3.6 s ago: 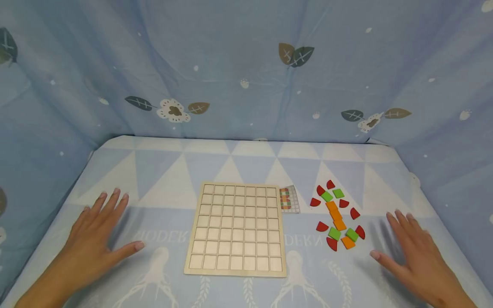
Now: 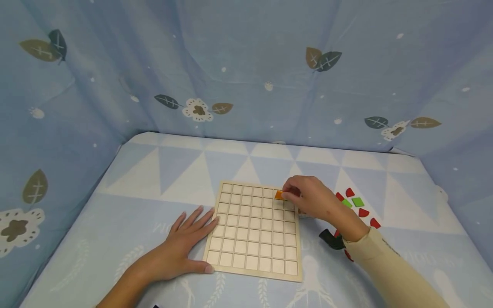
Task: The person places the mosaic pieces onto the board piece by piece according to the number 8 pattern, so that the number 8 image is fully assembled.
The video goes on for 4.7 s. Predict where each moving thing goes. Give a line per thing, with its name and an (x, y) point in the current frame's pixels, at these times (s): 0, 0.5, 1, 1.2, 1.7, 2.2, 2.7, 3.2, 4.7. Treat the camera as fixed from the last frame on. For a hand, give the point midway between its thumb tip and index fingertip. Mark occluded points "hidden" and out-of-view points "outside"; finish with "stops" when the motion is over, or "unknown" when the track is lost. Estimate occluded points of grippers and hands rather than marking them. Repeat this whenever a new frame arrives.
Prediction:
orange square tile: (280, 195) (258, 190) stops
right hand: (281, 197) (258, 189) (257, 188) (258, 188) (258, 191) (262, 200) (315, 216) (349, 229) (334, 242)

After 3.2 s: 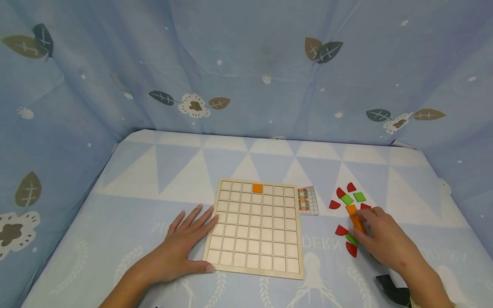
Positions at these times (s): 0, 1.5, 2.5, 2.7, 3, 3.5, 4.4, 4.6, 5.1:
red quarter-circle tile: (341, 231) (341, 231) (337, 231) (336, 233) (337, 231) (336, 231) (316, 215) (299, 206) (270, 189)
right hand: (350, 225) (335, 239) (338, 229) (339, 233) (334, 232) (333, 232) (316, 216) (300, 207) (271, 188)

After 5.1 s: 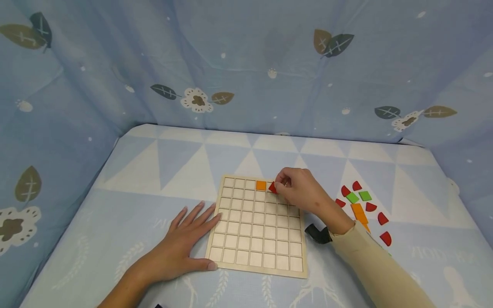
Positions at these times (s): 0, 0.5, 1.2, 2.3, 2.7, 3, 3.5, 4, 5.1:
right hand: (275, 187) (272, 182) (271, 185) (271, 185) (283, 203) (316, 217) (339, 230) (348, 217) (358, 221)

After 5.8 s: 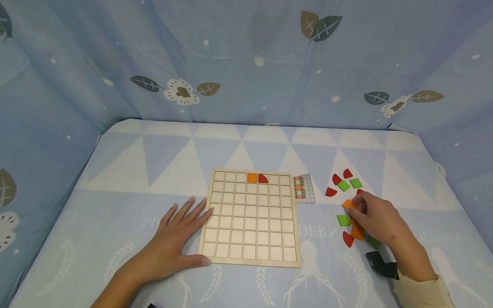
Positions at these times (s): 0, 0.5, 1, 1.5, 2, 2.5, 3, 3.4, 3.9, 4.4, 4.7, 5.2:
green square tile: (374, 241) (374, 241) (372, 238) (365, 229) (353, 218) (283, 194) (261, 189) stops
right hand: (349, 211) (360, 215) (366, 238) (361, 232) (353, 217) (286, 195) (262, 188) (264, 188) (265, 190) (264, 193) (271, 208) (337, 216)

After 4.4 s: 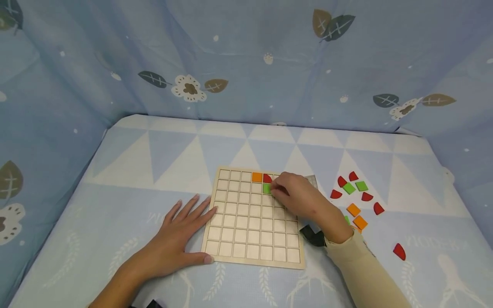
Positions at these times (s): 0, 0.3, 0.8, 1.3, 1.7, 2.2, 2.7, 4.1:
red quarter-circle tile: (352, 242) (352, 242) (352, 242) (352, 242) (353, 248) (357, 255) (354, 238) (316, 215)
right hand: (269, 193) (275, 208) (343, 218) (356, 227) (347, 231) (354, 250) (354, 244) (317, 217)

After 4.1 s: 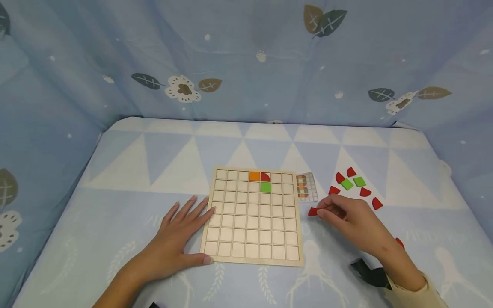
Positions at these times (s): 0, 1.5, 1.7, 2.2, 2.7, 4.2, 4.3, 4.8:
red quarter-circle tile: (313, 212) (263, 198) stops
orange square tile: (356, 219) (356, 219) (356, 219) (355, 218) (354, 218) (337, 216) (327, 209) (269, 192)
right hand: (315, 214) (265, 197) (265, 197) (296, 211) (352, 218) (336, 216) (328, 212) (269, 194)

